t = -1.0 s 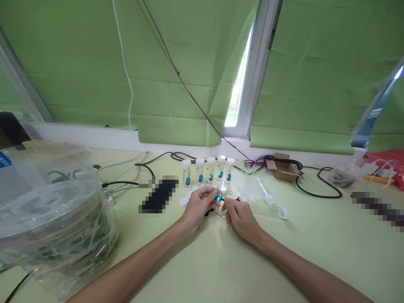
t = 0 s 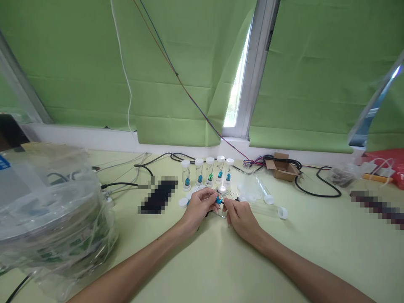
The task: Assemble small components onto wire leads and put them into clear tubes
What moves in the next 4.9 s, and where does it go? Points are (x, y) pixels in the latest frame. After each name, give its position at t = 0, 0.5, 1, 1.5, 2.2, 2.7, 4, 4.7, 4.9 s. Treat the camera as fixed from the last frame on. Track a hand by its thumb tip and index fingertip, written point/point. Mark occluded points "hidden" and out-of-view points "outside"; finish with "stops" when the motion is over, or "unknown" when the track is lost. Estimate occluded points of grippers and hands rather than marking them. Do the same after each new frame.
right hand: (225, 198)/(224, 215) (222, 204)/(222, 200) (226, 199)/(227, 216) (223, 203)/(222, 202) (223, 203)/(222, 199) (225, 199)/(225, 214) (224, 201)/(224, 210) (224, 201)/(224, 212) (224, 200)/(223, 209)

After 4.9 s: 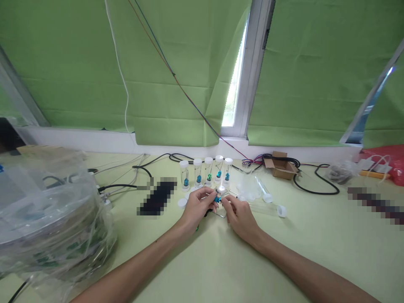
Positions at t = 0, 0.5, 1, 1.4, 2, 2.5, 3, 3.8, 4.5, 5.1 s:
right hand: (223, 200)/(222, 209) (223, 201)/(224, 213) (220, 205)/(221, 203) (223, 201)/(223, 210) (224, 200)/(226, 214) (223, 201)/(222, 209) (220, 205)/(221, 202) (222, 203)/(221, 207) (222, 203)/(222, 209) (221, 204)/(221, 201)

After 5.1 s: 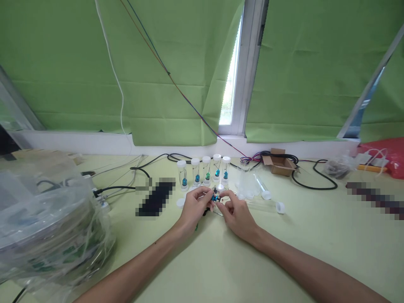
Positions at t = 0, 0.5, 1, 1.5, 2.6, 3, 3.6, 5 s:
right hand: (219, 203)/(218, 200) (222, 199)/(222, 211) (220, 202)/(219, 204) (220, 200)/(221, 209) (220, 201)/(219, 201) (220, 201)/(219, 203) (218, 204)/(218, 205) (220, 201)/(221, 207)

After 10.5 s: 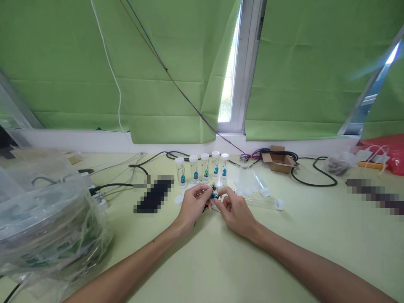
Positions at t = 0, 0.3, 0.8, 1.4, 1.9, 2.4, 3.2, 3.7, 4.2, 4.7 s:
right hand: (217, 201)/(218, 199) (217, 200)/(217, 200) (216, 201)/(218, 197) (218, 196)/(218, 205) (218, 197)/(222, 210) (217, 199)/(217, 202) (218, 198)/(218, 205) (219, 196)/(221, 210) (217, 199)/(218, 206) (216, 201)/(217, 204)

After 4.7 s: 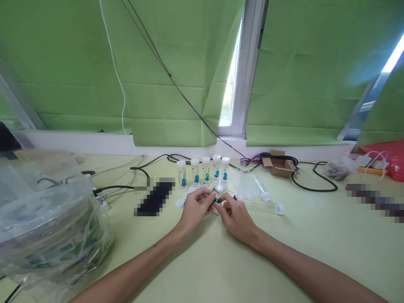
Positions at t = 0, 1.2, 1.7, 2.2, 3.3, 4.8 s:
wire lead with blue components: (217, 202) (217, 197) (215, 199) (211, 198) (212, 198) (206, 202)
left hand: (218, 193)/(216, 199) (216, 190)/(212, 195) (216, 190)/(214, 197) (210, 187)/(210, 195) (212, 187)/(209, 195) (215, 206)/(219, 198)
right hand: (217, 205)/(218, 207) (222, 196)/(223, 203) (221, 198)/(218, 201) (241, 181)/(243, 174) (238, 182)/(243, 185) (222, 206)/(223, 204)

